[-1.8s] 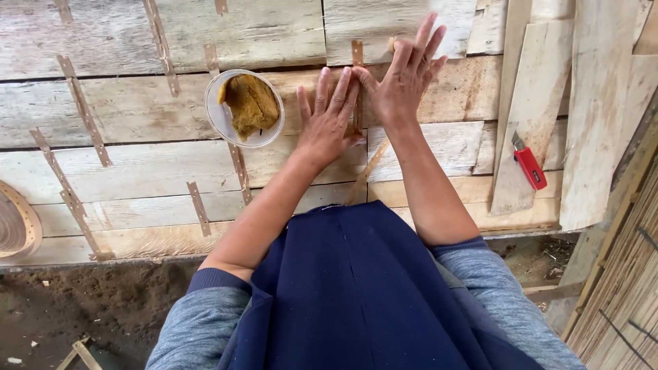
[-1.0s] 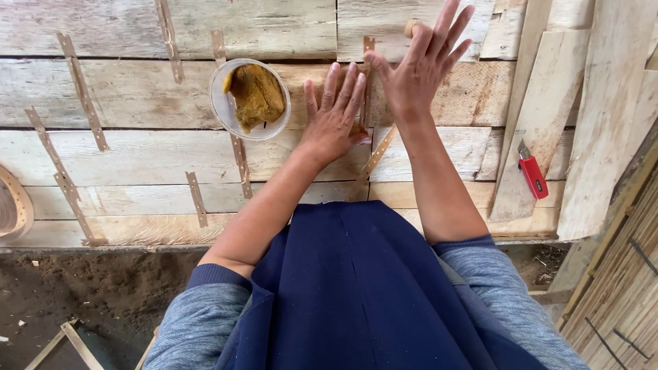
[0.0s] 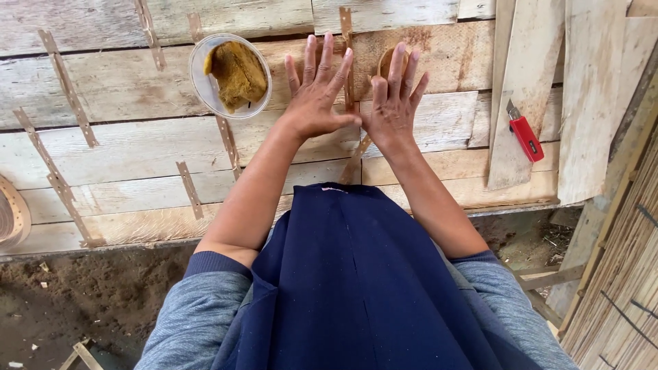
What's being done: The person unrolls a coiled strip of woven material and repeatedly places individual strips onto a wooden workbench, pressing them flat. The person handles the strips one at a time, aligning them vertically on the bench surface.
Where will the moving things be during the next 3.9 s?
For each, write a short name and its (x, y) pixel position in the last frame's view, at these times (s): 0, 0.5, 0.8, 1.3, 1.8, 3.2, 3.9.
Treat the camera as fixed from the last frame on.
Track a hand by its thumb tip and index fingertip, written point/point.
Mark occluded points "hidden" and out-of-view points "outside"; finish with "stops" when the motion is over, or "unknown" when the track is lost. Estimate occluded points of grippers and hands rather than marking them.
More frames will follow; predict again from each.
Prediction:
perforated brown paper tape strip: (361, 149) (359, 159) (317, 127) (242, 76) (202, 73) (343, 162) (356, 169)
left hand: (363, 120)/(350, 51) (372, 123)/(360, 57) (311, 160)/(321, 158) (206, 139)/(220, 157) (210, 112)/(223, 122) (330, 157)/(345, 128) (342, 113)/(353, 122)
right hand: (340, 119)/(373, 80) (355, 106)/(359, 110) (344, 91)/(332, 83) outside (241, 125)/(205, 91) (352, 185)/(355, 191) (359, 196)/(357, 200)

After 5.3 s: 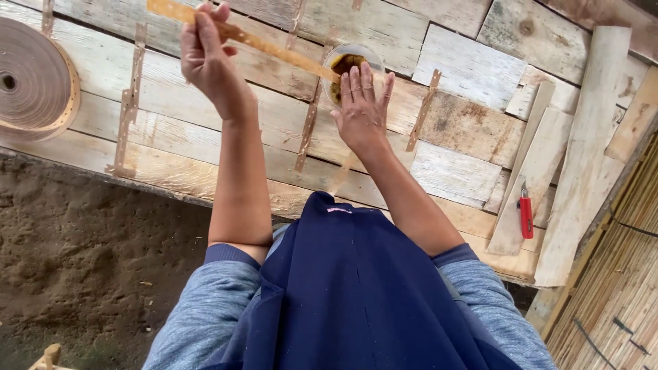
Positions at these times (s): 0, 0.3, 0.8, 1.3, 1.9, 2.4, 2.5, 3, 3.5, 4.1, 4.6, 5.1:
perforated brown paper tape strip: (283, 54) (342, 69) (469, 216) (428, 195) (419, 182) (415, 176) (415, 174) (417, 170) (411, 178) (408, 180) (408, 188) (405, 195)
left hand: (218, 19)/(224, 11) (341, 57)/(349, 30) (494, 177)/(499, 166) (433, 168)/(435, 158) (430, 141)/(430, 142) (424, 134)/(423, 132) (422, 133)/(423, 131) (424, 132)/(426, 127) (420, 147)/(430, 132) (419, 148)/(431, 134) (422, 167)/(435, 134) (417, 179)/(426, 155)
right hand: (332, 113)/(346, 72) (348, 108)/(360, 67) (442, 242)/(442, 239) (414, 226)/(413, 230) (412, 210)/(408, 216) (409, 202)/(407, 207) (408, 202)/(407, 206) (406, 199)/(404, 204) (405, 200)/(403, 206) (399, 206)/(394, 213) (398, 208)/(397, 219) (398, 208)/(396, 219)

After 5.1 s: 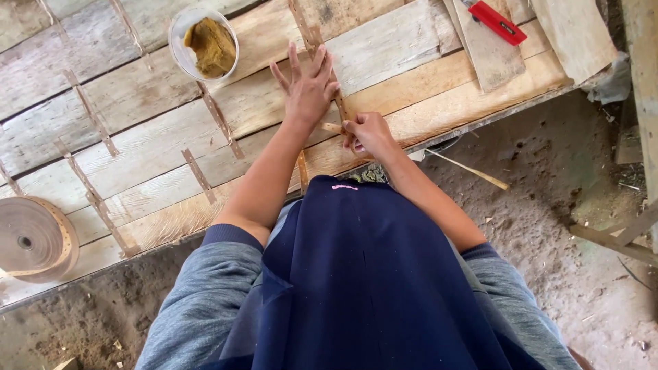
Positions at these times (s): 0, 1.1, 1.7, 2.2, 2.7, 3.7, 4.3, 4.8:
perforated brown paper tape strip: (340, 108) (345, 125) (355, 137) (359, 142) (360, 143) (400, 98) (348, 111) (348, 75)
left hand: (339, 85)/(331, 56) (351, 111)/(337, 63) (357, 117)/(349, 83) (361, 131)/(350, 84) (367, 144)/(351, 84) (362, 140)/(347, 81) (347, 119)/(345, 84) (363, 125)/(344, 81)
right hand: (342, 124)/(346, 135) (352, 139)/(353, 149) (360, 148)/(361, 155) (362, 149)/(368, 158) (364, 150)/(365, 157) outside (316, 45)/(341, 9) (305, 18)/outside

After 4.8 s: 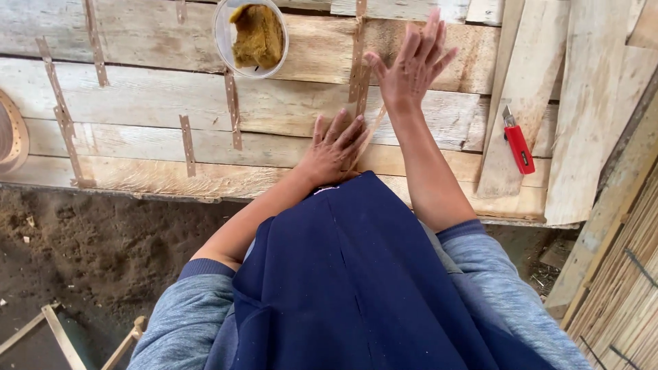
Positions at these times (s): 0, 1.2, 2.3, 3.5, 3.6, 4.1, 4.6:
perforated brown paper tape strip: (374, 127) (378, 167) (376, 121) (251, 33) (247, 30) (130, 39) (205, 110)
left hand: (365, 176)/(368, 129) (357, 173)/(365, 130) (304, 148)/(322, 147) (218, 54)/(227, 69) (203, 46)/(213, 60) outside/(48, 97) outside
right hand: (363, 57)/(407, 25) (341, 170)/(381, 145) (467, 110)/(481, 100) (248, 89)/(235, 39) (247, 87)/(239, 41) (250, 89)/(243, 24) (464, 36)/(509, 5)

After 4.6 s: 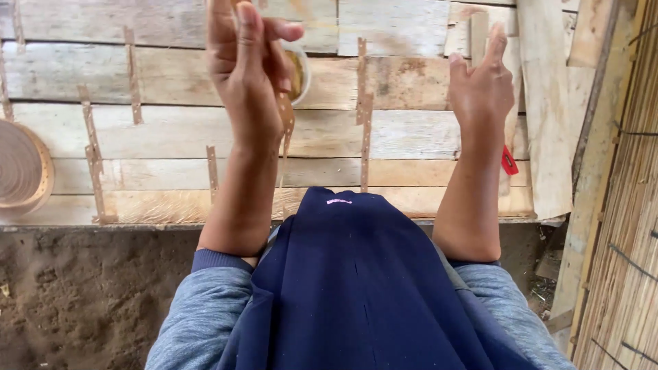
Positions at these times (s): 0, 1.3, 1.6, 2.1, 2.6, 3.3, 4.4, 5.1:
perforated brown paper tape strip: (285, 108) outside outside outside outside outside (387, 3) (389, 11)
left hand: (255, 21)/outside outside outside outside outside outside outside (394, 8)/outside
right hand: (457, 56)/(485, 33) (402, 21)/(400, 26) (395, 23)/(397, 28) (389, 19)/(389, 26) (387, 20)/(386, 27) (387, 15)/(386, 25) (387, 15)/(387, 22) (390, 9)/(390, 19)

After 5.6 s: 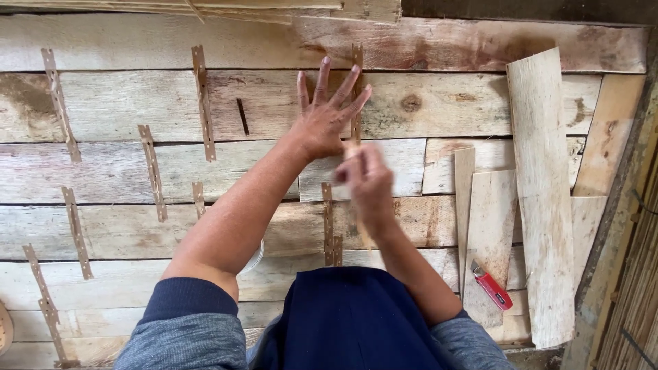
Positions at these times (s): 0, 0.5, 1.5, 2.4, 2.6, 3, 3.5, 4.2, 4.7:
perforated brown paper tape strip: (356, 170) (352, 178) (356, 169) (354, 199) (362, 209) (339, 246) (253, 246) (217, 246) outside
left hand: (367, 160)/(369, 87) (357, 148)/(350, 69) (364, 155)/(355, 69) (370, 145)/(362, 75) (364, 120)/(379, 86) (332, 278)/(345, 220) (182, 307)/(200, 317) (173, 294)/(184, 303) outside
right hand: (357, 152)/(350, 162) (353, 76)/(395, 72) (355, 83)/(408, 64) (358, 139)/(397, 109) (383, 148)/(388, 151) (355, 242)/(356, 250) (337, 191)/(340, 189) (230, 265)/(212, 240) (212, 294)/(165, 276)

